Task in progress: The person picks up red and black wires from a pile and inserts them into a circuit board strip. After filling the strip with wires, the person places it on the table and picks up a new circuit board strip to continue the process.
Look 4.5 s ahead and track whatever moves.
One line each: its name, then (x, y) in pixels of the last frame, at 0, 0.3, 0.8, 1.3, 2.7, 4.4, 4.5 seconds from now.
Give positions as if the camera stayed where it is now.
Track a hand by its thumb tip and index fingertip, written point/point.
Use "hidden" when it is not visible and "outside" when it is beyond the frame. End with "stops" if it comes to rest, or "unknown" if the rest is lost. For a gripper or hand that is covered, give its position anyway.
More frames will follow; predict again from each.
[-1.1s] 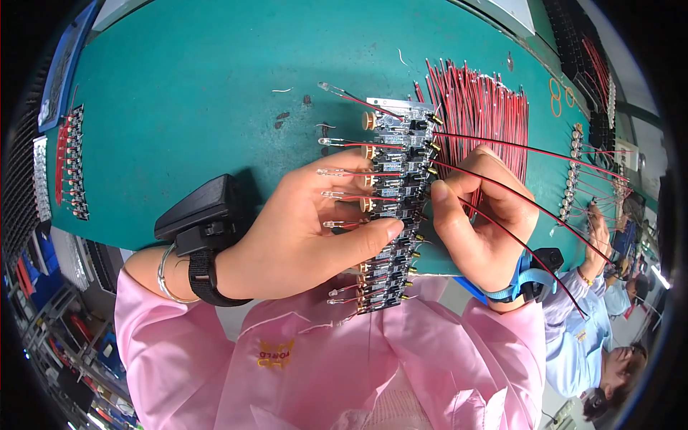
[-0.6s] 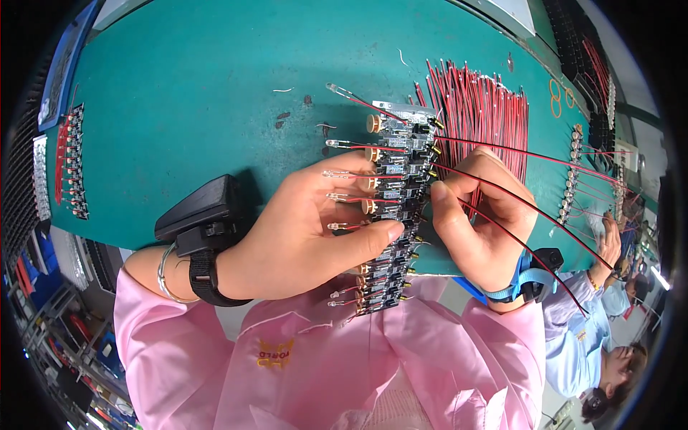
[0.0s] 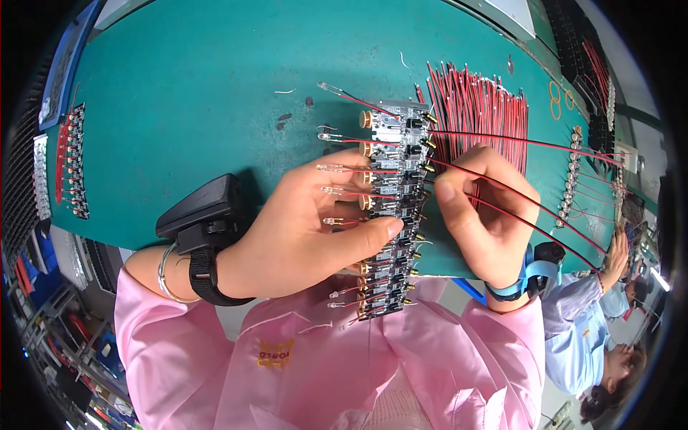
circuit board strip: (393, 206) (384, 198) (381, 191) (381, 190) (386, 192) stops
red and black wire: (520, 219) (514, 163) (516, 151) (521, 150) (525, 155) (526, 169) (526, 169)
red and black wire: hidden hidden hidden hidden (514, 165) (514, 195) (514, 195)
left hand: (394, 233)/(400, 187) (391, 206)/(389, 169) (386, 193)/(384, 158) (385, 192)/(382, 156) (390, 202)/(394, 169) (394, 209)/(397, 172) (394, 208)/(397, 171)
right hand: (441, 193)/(454, 195) (458, 180)/(467, 176) (435, 129)/(441, 120) (455, 146)/(466, 134) (444, 179)/(441, 162) (433, 182)/(442, 187) (433, 183)/(442, 186)

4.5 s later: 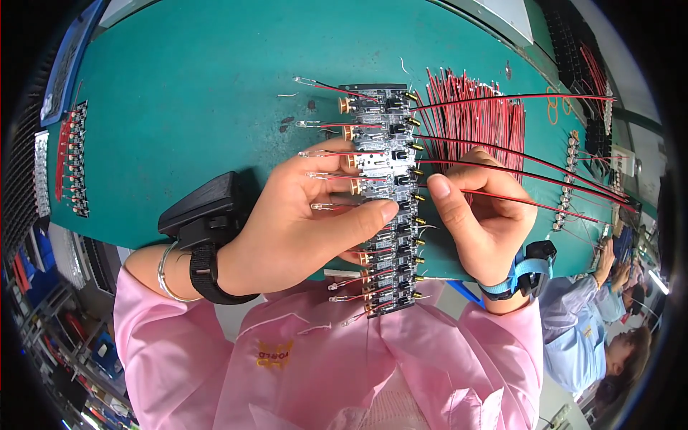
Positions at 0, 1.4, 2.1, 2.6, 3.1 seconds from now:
red and black wire: (522, 173) (521, 175) (520, 174) (515, 161) (510, 150)
red and black wire: (511, 199) (508, 204) (506, 217) (505, 218) (500, 180)
right hand: (431, 186)/(440, 190) (425, 190)/(443, 192) (424, 189)/(445, 195) (425, 188)/(444, 200) (450, 161)/(456, 150)

